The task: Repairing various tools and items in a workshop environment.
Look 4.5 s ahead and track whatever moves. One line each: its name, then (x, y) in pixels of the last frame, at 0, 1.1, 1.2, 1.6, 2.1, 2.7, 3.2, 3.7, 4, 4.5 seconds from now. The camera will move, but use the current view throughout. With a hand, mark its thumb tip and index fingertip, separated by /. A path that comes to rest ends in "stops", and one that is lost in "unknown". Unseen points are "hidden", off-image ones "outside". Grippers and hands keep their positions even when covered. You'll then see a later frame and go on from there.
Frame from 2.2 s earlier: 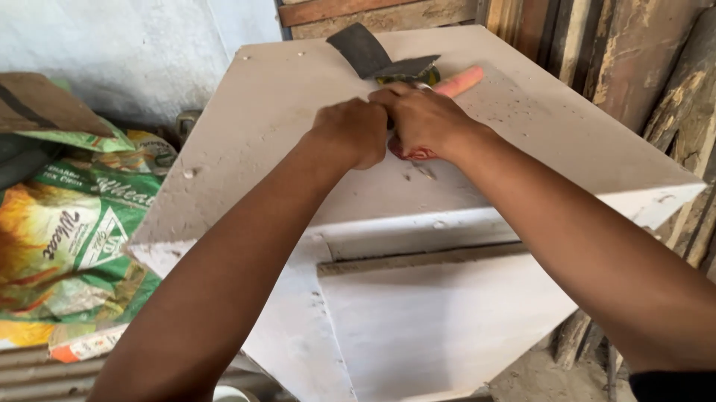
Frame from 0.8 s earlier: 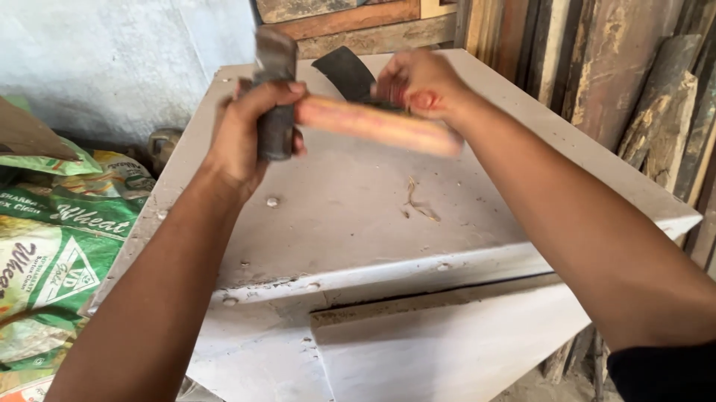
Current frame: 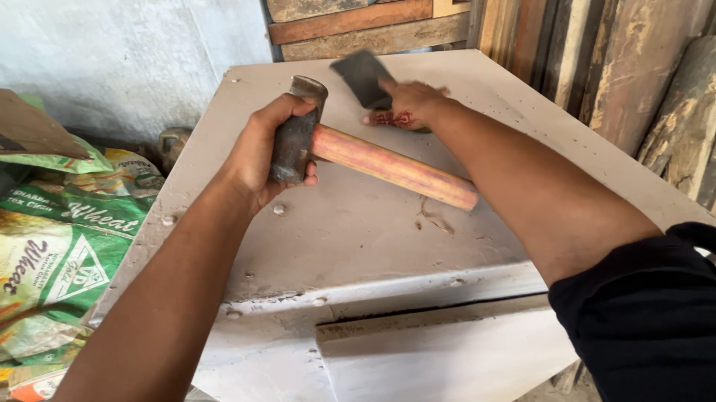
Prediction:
hammer with wooden handle: (349, 152) (349, 165) (349, 161) (369, 169) (399, 183) (406, 242) outside hidden hidden hidden
black folded sandpaper sheet: (371, 83) (290, 97) (282, 89) (293, 83) (264, 119) (276, 183) hidden hidden hidden hidden
green and yellow sanding disc: (423, 123) (390, 137) (390, 133) (411, 134) (453, 127) (474, 178) outside hidden hidden hidden
left hand: (304, 100)/(315, 124) (297, 82)/(330, 123) (305, 100)/(326, 124) (311, 105)/(335, 128) (315, 126)/(360, 148) (296, 185)/(353, 197) (629, 303)/(671, 320) unknown
right hand: (361, 125)/(383, 77) (332, 167)/(319, 114) (336, 166)/(318, 111) (351, 166)/(323, 114) (382, 182)/(333, 141) (363, 263)/(322, 201) outside unknown

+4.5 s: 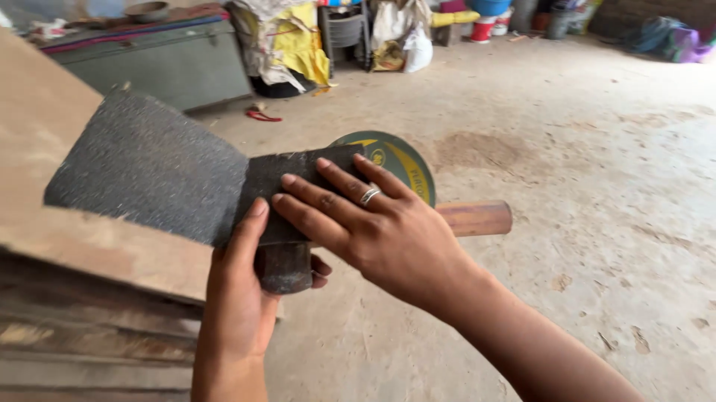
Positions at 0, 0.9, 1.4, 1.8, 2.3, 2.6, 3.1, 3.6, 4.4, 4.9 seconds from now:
hammer with wooden handle: (352, 237) (515, 84) (524, 53) (530, 26) (553, 5) (558, 1) outside outside outside outside
black folded sandpaper sheet: (213, 188) (455, 49) (482, 23) (496, 1) outside outside outside outside outside outside
green and yellow sanding disc: (386, 173) (544, 49) (549, 27) (552, 6) outside outside outside outside outside outside
left hand: (257, 207)/(298, 209) (474, 60)/(490, 72) (497, 31)/(508, 44) (509, 7)/(516, 18) outside outside outside outside outside outside
right hand: (330, 242)/(279, 195) (507, 81)/(486, 54) (521, 51)/(505, 29) (524, 28)/(515, 6) (548, 7)/outside (554, 2)/outside outside outside outside outside

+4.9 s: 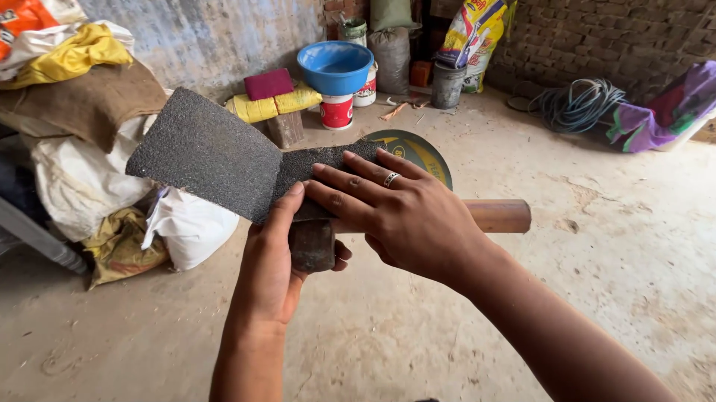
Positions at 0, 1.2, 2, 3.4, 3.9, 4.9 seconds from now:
hammer with wooden handle: (369, 223) (373, 24) outside outside outside (351, 34)
black folded sandpaper sheet: (252, 171) (328, 4) outside outside outside (338, 29)
green and yellow sanding disc: (405, 164) (388, 4) outside outside hidden hidden
left hand: (294, 189)/(328, 193) (344, 15)/(355, 21) outside outside outside (346, 28)/(346, 37)
right hand: (361, 225)/(306, 180) (368, 38)/(350, 8) outside outside outside (350, 30)/(348, 31)

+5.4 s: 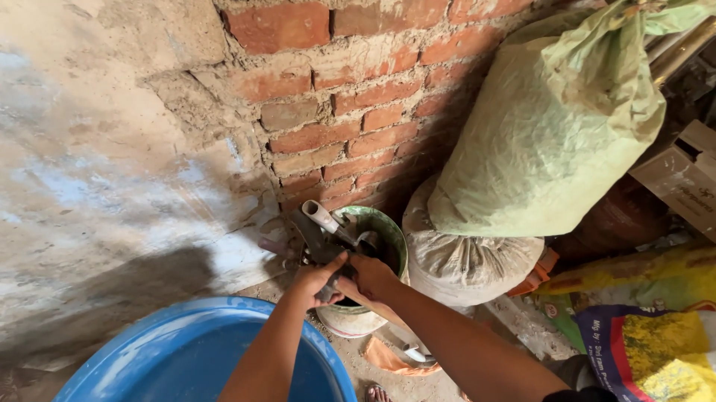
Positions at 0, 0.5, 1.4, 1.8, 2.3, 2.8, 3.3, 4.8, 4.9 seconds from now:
hammer with wooden handle: (345, 288) (347, 279) (343, 260) (343, 260) (343, 260) hidden hidden hidden hidden
left hand: (344, 256)/(335, 277) (347, 264)/(324, 266) (317, 224)/(313, 219) (438, 290)/(436, 279) outside unknown
right hand: (357, 278)/(347, 262) (361, 298)/(350, 269) (347, 242)/(354, 228) (449, 321)/(458, 306) outside unknown

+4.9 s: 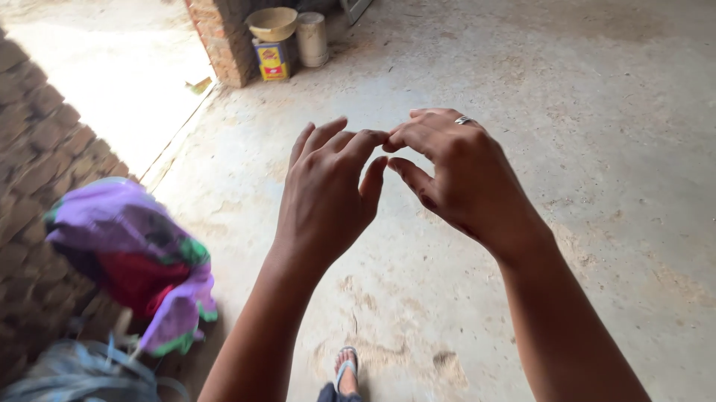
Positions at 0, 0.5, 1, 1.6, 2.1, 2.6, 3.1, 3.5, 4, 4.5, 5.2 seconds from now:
left hand: (379, 160)/(385, 140) (375, 36)/(380, 26) outside outside outside outside outside outside outside outside outside
right hand: (392, 167)/(392, 143) (380, 42)/(386, 29) outside outside outside outside outside outside outside outside outside

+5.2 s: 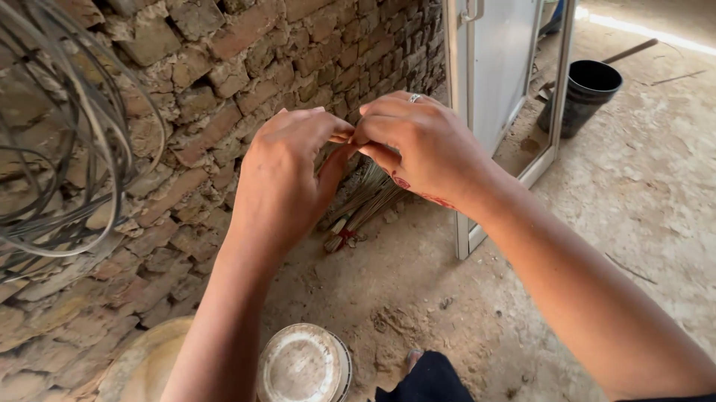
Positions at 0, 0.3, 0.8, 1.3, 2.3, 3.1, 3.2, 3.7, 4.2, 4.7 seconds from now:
pale straw broom with green binding: (356, 207) (356, 207) (356, 207) (356, 207) (356, 207) (365, 188) (365, 188) (369, 190) (364, 186) (351, 159)
left hand: (350, 150)/(344, 132) (360, 108)/(351, 85) (353, 112)/(332, 65) (334, 106)/(330, 90) (337, 176)/(332, 161) (337, 222)/(333, 221) (338, 225)/(332, 219) (341, 240)/(334, 226) (339, 210)/(336, 211) (330, 162)/(329, 159)
right hand: (358, 147)/(361, 141) (365, 120)/(364, 107) (349, 125)/(331, 79) (333, 127)/(323, 109) (348, 187)/(333, 164) (351, 223)/(339, 213) (354, 226)/(340, 217) (357, 229)/(340, 216) (346, 213)/(333, 201) (338, 185)/(333, 178)

